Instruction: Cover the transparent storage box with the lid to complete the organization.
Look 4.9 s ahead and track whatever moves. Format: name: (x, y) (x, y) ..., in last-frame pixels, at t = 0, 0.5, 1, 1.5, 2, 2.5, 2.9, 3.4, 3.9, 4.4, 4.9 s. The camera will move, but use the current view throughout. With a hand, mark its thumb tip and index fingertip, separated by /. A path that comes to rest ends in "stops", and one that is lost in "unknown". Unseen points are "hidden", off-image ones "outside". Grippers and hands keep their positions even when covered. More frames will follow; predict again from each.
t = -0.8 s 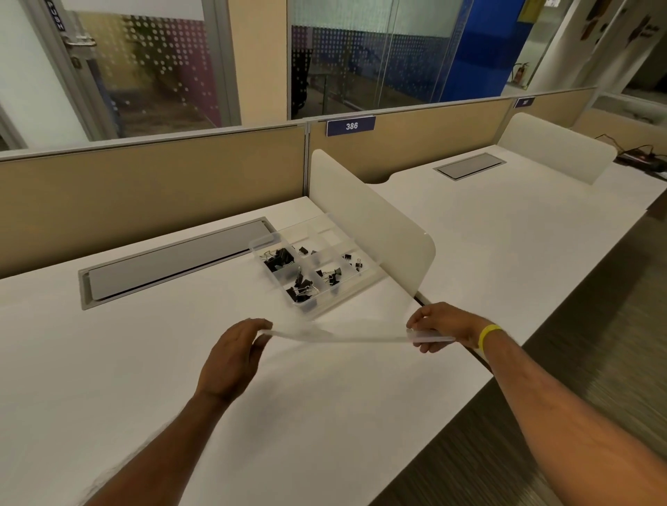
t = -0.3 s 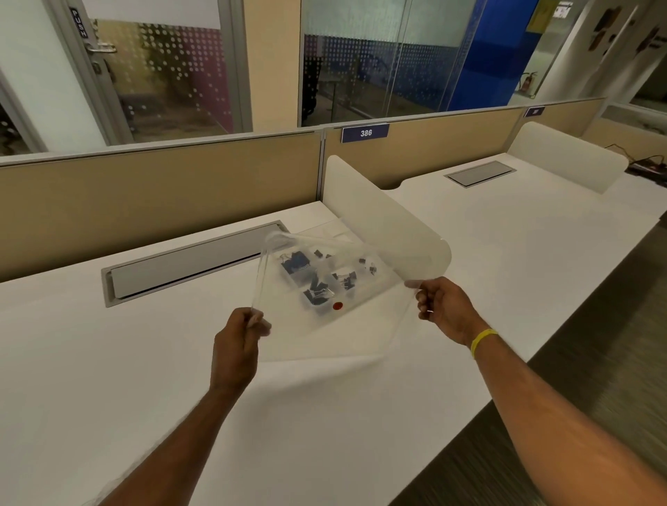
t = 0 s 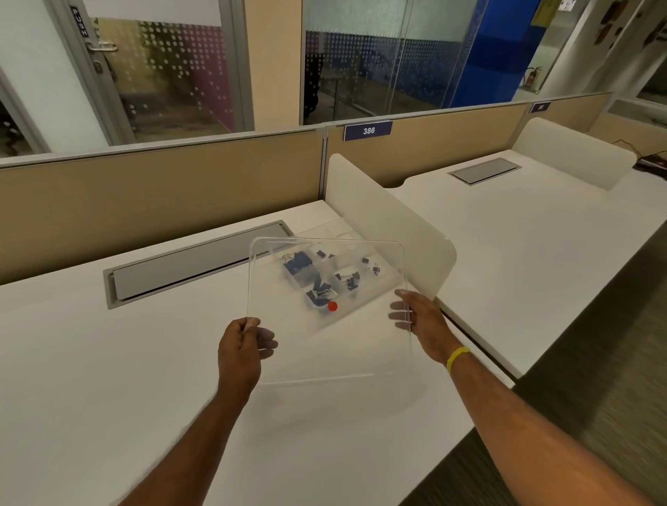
transparent plastic lid with red sticker: (331, 308) (323, 293) (333, 257) stops
left hand: (250, 324)/(262, 323) (265, 321)/(265, 315) (298, 288)/(292, 282) (300, 288)/(289, 284) (295, 287)/(282, 282) (286, 282)/(278, 273) (288, 277)/(276, 271) (295, 278)/(282, 274) (297, 275)/(281, 273) (316, 274)/(294, 259) (324, 281)/(292, 247)
right hand: (401, 295)/(393, 295) (393, 283)/(389, 282) (390, 238)/(387, 243) (386, 245)/(384, 247) (385, 251)/(384, 248) (383, 253)/(383, 247) (382, 248)/(384, 242) (381, 250)/(381, 245) (383, 251)/(380, 245) (374, 258)/(367, 238) (349, 260)/(353, 231)

